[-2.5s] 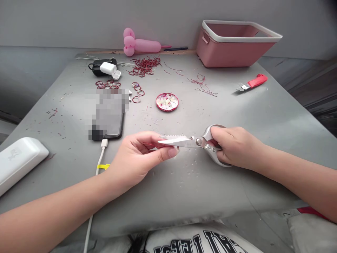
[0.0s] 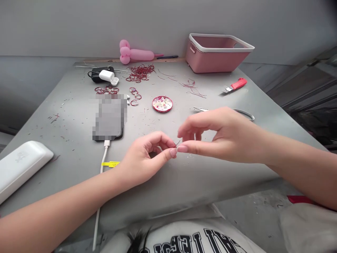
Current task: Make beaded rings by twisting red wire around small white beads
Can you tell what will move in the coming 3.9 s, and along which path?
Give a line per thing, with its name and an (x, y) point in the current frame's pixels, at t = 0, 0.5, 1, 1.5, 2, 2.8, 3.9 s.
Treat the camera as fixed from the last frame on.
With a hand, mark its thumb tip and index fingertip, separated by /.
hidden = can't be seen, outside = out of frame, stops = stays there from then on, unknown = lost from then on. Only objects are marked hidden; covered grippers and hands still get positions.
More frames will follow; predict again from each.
red wire ring with white bead: (175, 146) (172, 140) (171, 141) (168, 148) (176, 152) (168, 151) (170, 146)
left hand: (178, 148)/(173, 150) (175, 142)/(174, 142) (168, 144)/(170, 147) (176, 139)/(172, 149) (176, 158)/(173, 165) (176, 144)/(169, 154) (177, 141)/(175, 147)
right hand: (180, 146)/(185, 145) (173, 136)/(174, 132) (174, 139)/(174, 136) (182, 140)/(182, 149) (182, 145)/(183, 152) (185, 145)/(192, 157) (179, 147)/(179, 146)

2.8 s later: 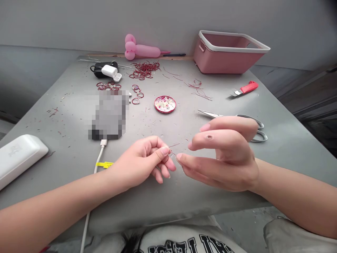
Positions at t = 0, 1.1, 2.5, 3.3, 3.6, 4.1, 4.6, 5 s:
red wire ring with white bead: (166, 156) (168, 152) (171, 142) (169, 147) (170, 147) (171, 142) stops
left hand: (175, 150)/(167, 160) (177, 147)/(175, 153) (176, 153)/(181, 137) (177, 157)/(179, 143) (176, 155)/(182, 144) (172, 146)/(173, 144) (174, 147)/(170, 143) (173, 146)/(170, 147)
right hand: (185, 152)/(192, 167) (178, 155)/(179, 154) (175, 143)/(178, 152) (174, 146)/(176, 155) (176, 147)/(176, 155) (175, 146)/(172, 150) (173, 148)/(170, 149) (176, 149)/(175, 155)

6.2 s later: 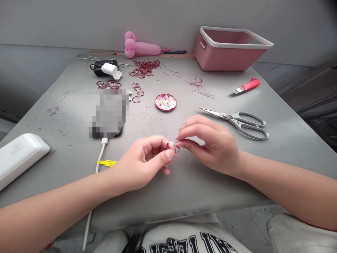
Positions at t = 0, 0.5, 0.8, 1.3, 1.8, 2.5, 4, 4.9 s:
red wire ring with white bead: (173, 147) (174, 145) (171, 141) (169, 139) (168, 142) (172, 153) (170, 141) (175, 149)
left hand: (176, 152)/(173, 159) (170, 149)/(172, 155) (177, 148)/(174, 155) (174, 145)/(169, 151) (173, 148)/(170, 155) (182, 159)/(173, 163) (174, 149)/(170, 158) (178, 156)/(172, 166)
right hand: (179, 141)/(179, 144) (176, 149)/(171, 147) (175, 146)/(175, 147) (173, 142)/(175, 142) (173, 146)/(170, 147) (178, 159)/(180, 167) (175, 152)/(173, 147) (185, 155)/(189, 170)

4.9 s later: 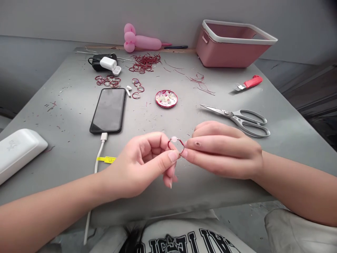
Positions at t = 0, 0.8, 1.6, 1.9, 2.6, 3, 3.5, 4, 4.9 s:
red wire ring with white bead: (176, 145) (173, 142) (173, 144) (173, 144) (173, 147) (174, 150) (173, 148) (172, 145) (167, 134)
left hand: (179, 152)/(173, 162) (178, 151)/(173, 157) (177, 153)/(173, 161) (171, 150)/(167, 158) (172, 155)/(169, 167) (174, 158)/(170, 168) (174, 160)/(169, 165) (174, 153)/(171, 159) (172, 139)/(167, 148)
right hand: (187, 151)/(191, 166) (183, 141)/(184, 144) (178, 146)/(179, 153) (182, 145)/(183, 149) (180, 151)/(179, 155) (177, 156)/(183, 159) (178, 153)/(179, 158) (177, 156)/(180, 162) (178, 149)/(177, 145)

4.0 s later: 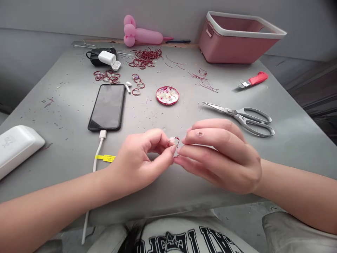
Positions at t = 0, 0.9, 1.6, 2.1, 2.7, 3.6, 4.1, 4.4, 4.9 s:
red wire ring with white bead: (174, 144) (168, 132) (174, 143) (174, 143) (176, 146) (175, 146) (174, 139) (171, 138) (172, 143)
left hand: (175, 152)/(172, 158) (173, 138)/(169, 147) (181, 151)/(173, 158) (173, 153)/(165, 160) (185, 155)/(175, 164) (174, 150)/(174, 159) (179, 146)/(174, 153) (178, 145)/(171, 152) (168, 148)/(168, 157)
right hand: (179, 155)/(181, 162) (180, 148)/(179, 144) (188, 145)/(186, 157) (177, 150)/(182, 156) (191, 144)/(185, 157) (180, 148)/(181, 148) (178, 143)/(181, 145) (175, 138)/(178, 143) (178, 144)/(173, 146)

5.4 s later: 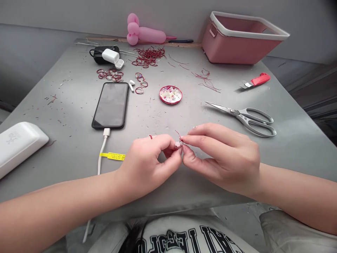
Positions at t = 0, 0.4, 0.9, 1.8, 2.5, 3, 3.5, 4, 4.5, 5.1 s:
red wire ring with white bead: (179, 144) (178, 139) (179, 142) (184, 150) (180, 139) (179, 147) (187, 172) (184, 155) (183, 133) (186, 140)
left hand: (176, 150)/(176, 159) (176, 146)/(176, 155) (176, 150)/(174, 160) (183, 158)/(179, 163) (183, 147)/(175, 155) (183, 155)/(177, 162) (200, 196)/(178, 182) (195, 169)/(180, 172) (185, 144)/(180, 134) (172, 138)/(184, 143)
right hand: (188, 145)/(182, 149) (190, 138)/(183, 143) (187, 143)/(188, 153) (190, 158)/(193, 163) (195, 155)/(193, 162) (197, 160)/(205, 174) unknown

